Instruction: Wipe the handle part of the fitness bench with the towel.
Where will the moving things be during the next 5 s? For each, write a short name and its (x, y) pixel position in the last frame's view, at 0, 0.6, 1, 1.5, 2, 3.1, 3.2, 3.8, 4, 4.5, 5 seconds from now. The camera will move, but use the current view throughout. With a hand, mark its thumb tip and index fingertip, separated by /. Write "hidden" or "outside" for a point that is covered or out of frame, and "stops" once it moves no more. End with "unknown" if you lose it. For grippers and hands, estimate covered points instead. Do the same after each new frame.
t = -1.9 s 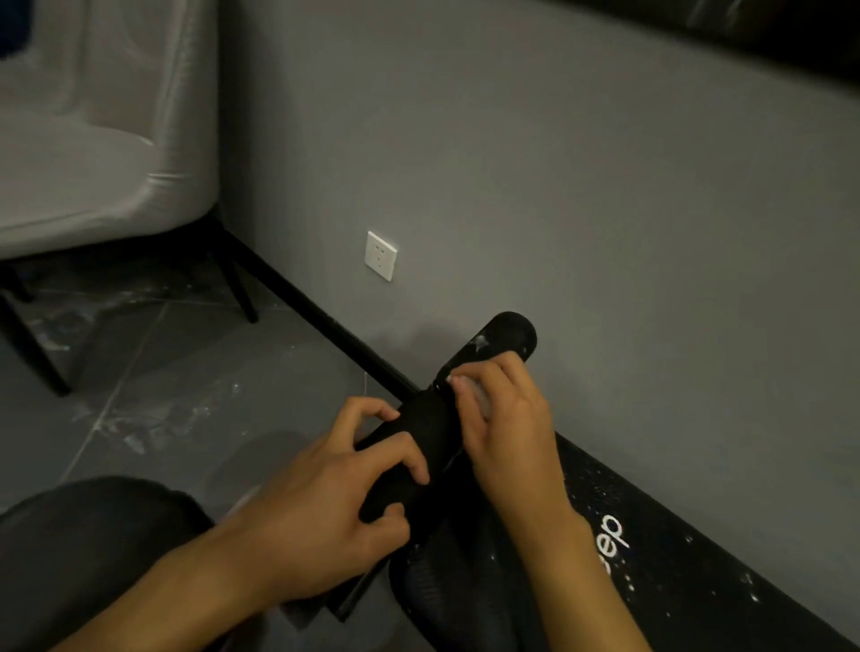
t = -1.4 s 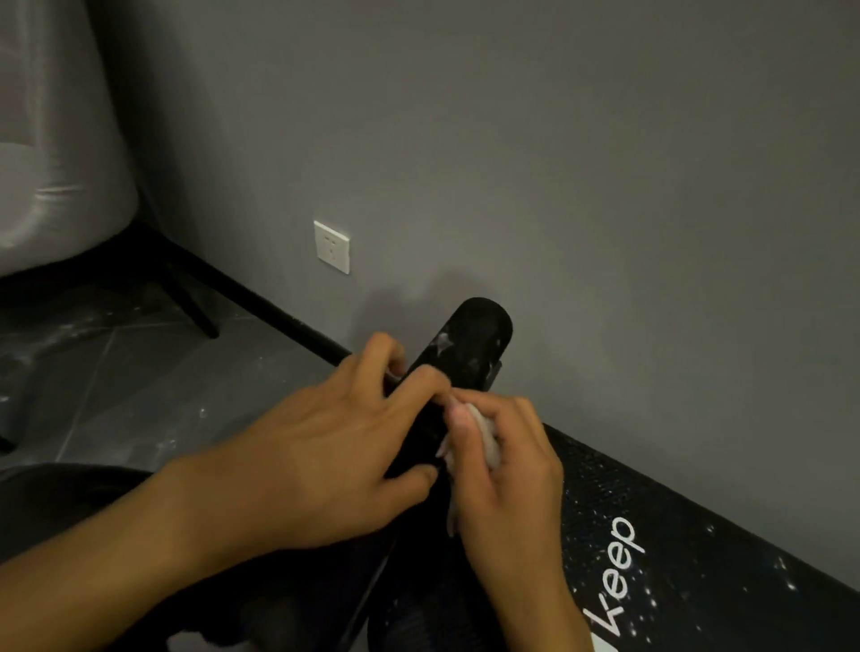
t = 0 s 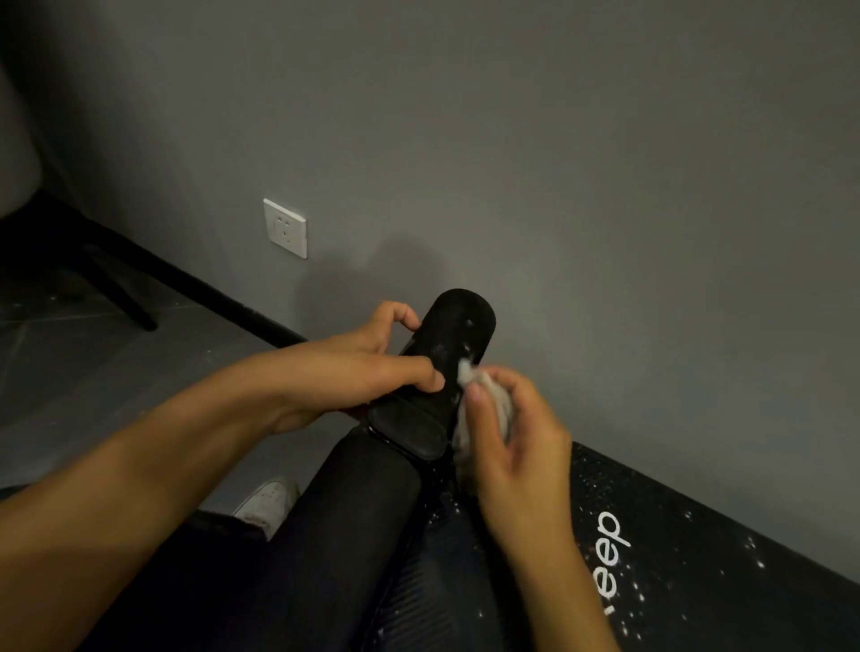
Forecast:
small white towel: (484, 403) (483, 401) (470, 455) (477, 432) (482, 388) (477, 340) (469, 363) (474, 407) (470, 373) (470, 438) (463, 409)
left hand: (441, 383)/(431, 335) (439, 380)/(430, 333) (437, 379)/(430, 333) (436, 377)/(429, 332) (439, 378)/(429, 331) (412, 393)/(432, 330) (409, 391)/(433, 328) (407, 368)/(437, 325) (410, 382)/(438, 326) (404, 373)/(443, 316) (420, 400)/(445, 310)
right hand: (472, 384)/(463, 376) (462, 384)/(458, 372) (451, 431)/(445, 424) (455, 420)/(454, 414) (460, 375)/(456, 360) (455, 334)/(448, 323) (449, 361)/(440, 349) (446, 392)/(441, 381) (446, 368)/(434, 357) (450, 419)/(436, 408) (452, 384)/(425, 384)

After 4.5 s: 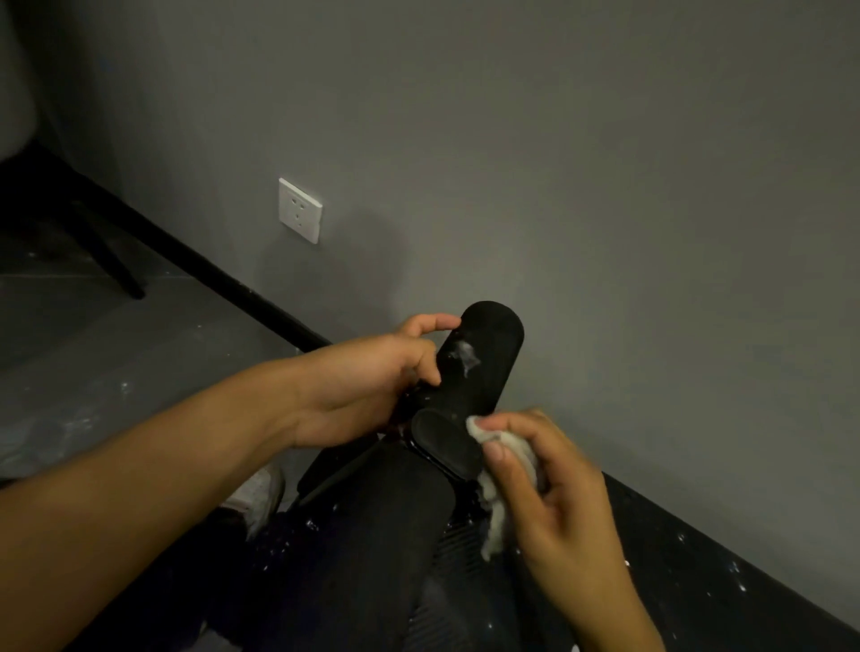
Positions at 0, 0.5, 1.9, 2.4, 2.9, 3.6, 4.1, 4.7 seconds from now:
small white towel: (508, 460) (507, 432) (511, 366) (508, 392) (509, 405) (517, 397) (515, 348) (500, 362)
left hand: (437, 385)/(478, 329) (453, 414)/(484, 326) (460, 405)/(498, 324) (460, 407)/(498, 324) (467, 406)/(500, 317) (474, 405)/(479, 310) stops
right hand: (488, 439)/(473, 426) (498, 406)/(469, 403) (491, 365)/(482, 352) (484, 385)/(474, 376) (489, 395)/(481, 389) (510, 359)/(503, 346) (504, 368)/(535, 342) (473, 366)/(488, 318)

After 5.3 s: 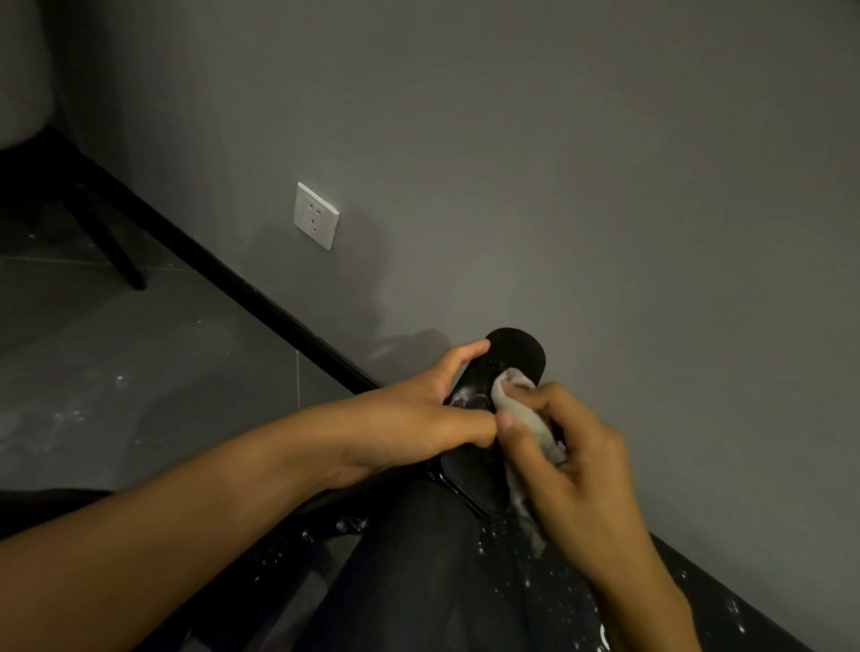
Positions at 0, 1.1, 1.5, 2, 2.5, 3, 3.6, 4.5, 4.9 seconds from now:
small white towel: (528, 422) (536, 433) (533, 439) (523, 454) (524, 505) (519, 453) (522, 402) (535, 448) (529, 482)
left hand: (497, 433)/(501, 331) (493, 449)/(504, 341) (508, 455)/(512, 340) (466, 445)/(516, 346) (475, 440)/(521, 345) (469, 442)/(508, 352) (476, 445)/(511, 347) (490, 372)/(493, 343) (495, 382)/(490, 345)
right hand: (507, 409)/(498, 413) (505, 408)/(497, 415) (512, 410)/(499, 420) (503, 425)/(489, 437) (507, 458)/(486, 452) (496, 432)/(472, 433) (495, 400)/(489, 386) (507, 429)/(498, 420) (508, 449)/(495, 436)

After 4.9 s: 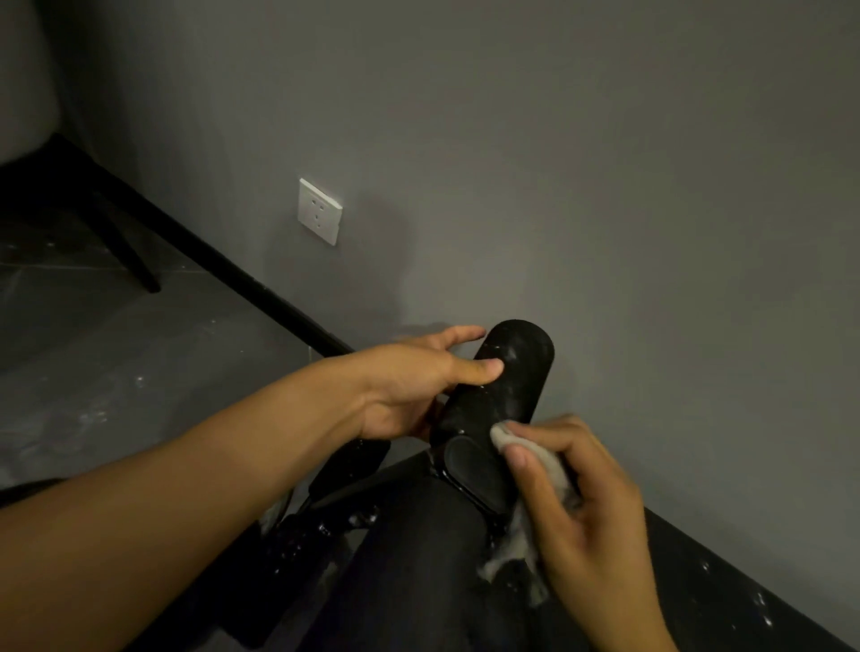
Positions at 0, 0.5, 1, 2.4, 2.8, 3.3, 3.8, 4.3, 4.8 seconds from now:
small white towel: (535, 477) (540, 444) (536, 478) (535, 394) (541, 378) (549, 357) (539, 405) (517, 491) (521, 468)
left hand: (501, 375)/(496, 336) (481, 374)/(505, 377) (479, 392)/(506, 383) (469, 383)/(497, 384) (488, 402)/(498, 394) (472, 376)/(493, 378) (476, 389)/(495, 390) (503, 401)/(496, 373) (498, 406)/(499, 373)
right hand: (512, 444)/(499, 431) (511, 419)/(499, 414) (523, 447)/(515, 438) (504, 379)/(494, 385) (516, 369)/(507, 367) (525, 346)/(515, 344) (519, 391)/(498, 390) (528, 461)/(501, 447) (534, 448)/(513, 429)

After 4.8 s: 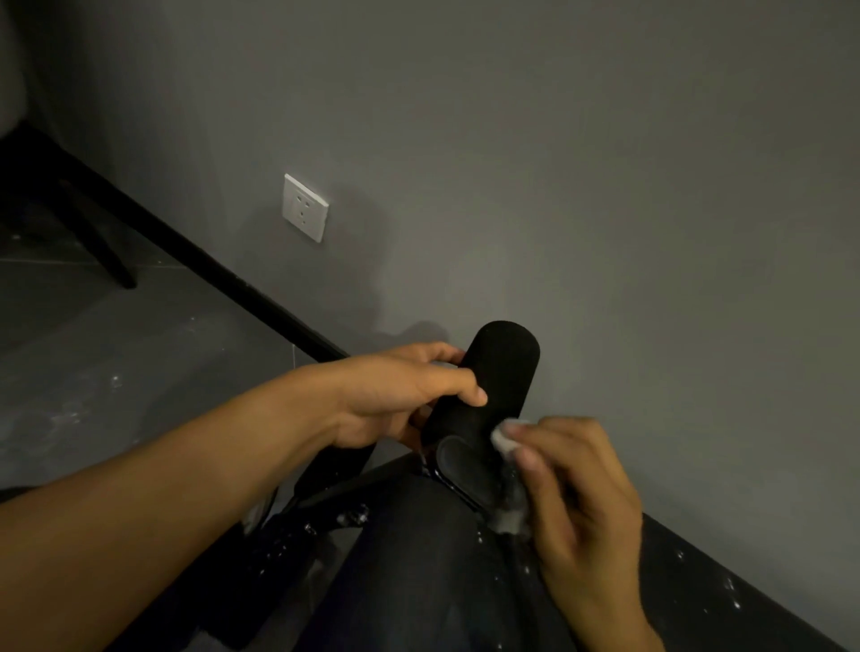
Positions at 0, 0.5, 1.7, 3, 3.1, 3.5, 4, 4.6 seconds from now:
small white towel: (511, 467) (522, 423) (531, 433) (540, 387) (532, 415) (521, 411) (496, 341) (523, 488)
left hand: (487, 406)/(487, 373) (462, 421)/(483, 374) (491, 412)/(482, 368) (466, 386)/(486, 378) (466, 396)/(489, 379) (480, 422)/(477, 354) (466, 415)/(484, 352) (475, 415)/(486, 344)
right hand: (522, 447)/(502, 428) (509, 407)/(493, 402) (517, 408)/(501, 408) (518, 378)/(510, 377) (509, 401)/(495, 403) (497, 399)/(488, 402) (502, 331)/(493, 337) (513, 446)/(495, 438)

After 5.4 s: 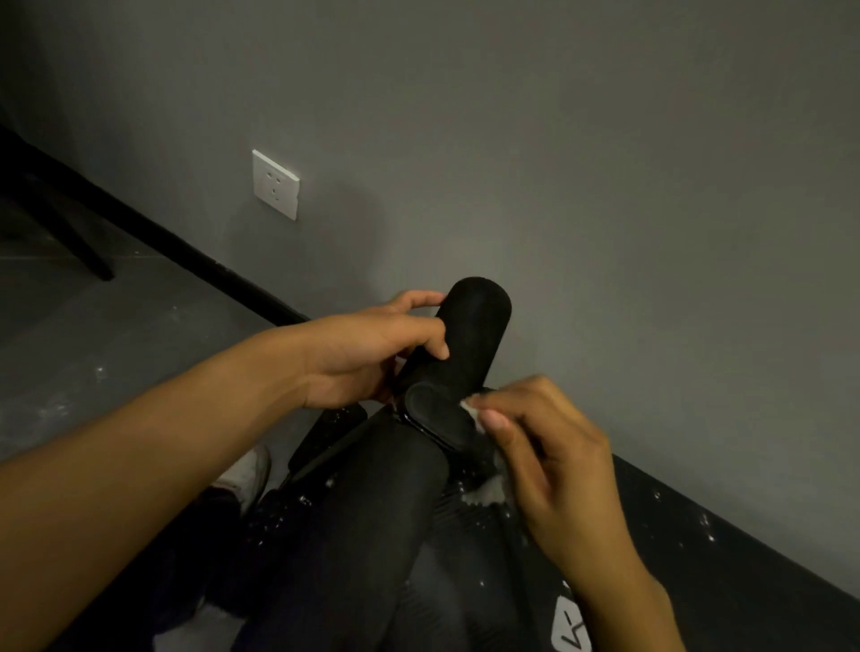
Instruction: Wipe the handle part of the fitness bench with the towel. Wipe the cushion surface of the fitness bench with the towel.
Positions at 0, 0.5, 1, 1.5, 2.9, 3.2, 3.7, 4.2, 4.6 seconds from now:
small white towel: (489, 450) (482, 606) (398, 651) outside (441, 554) (462, 515) (476, 527) (472, 490) (485, 478)
left hand: (448, 366)/(461, 307) (486, 393)/(469, 291) outside/(465, 518) outside/(438, 526) (394, 641)/(433, 532) outside (463, 601)/(465, 508) (464, 604)/(475, 518) (484, 589)/(493, 504)
right hand: (491, 409)/(468, 405) (460, 593)/(458, 554) (397, 649)/(390, 629) outside/(400, 650) (461, 478)/(457, 475) (451, 481)/(446, 467) (455, 465)/(451, 459) (459, 474)/(446, 466) (485, 429)/(480, 420)

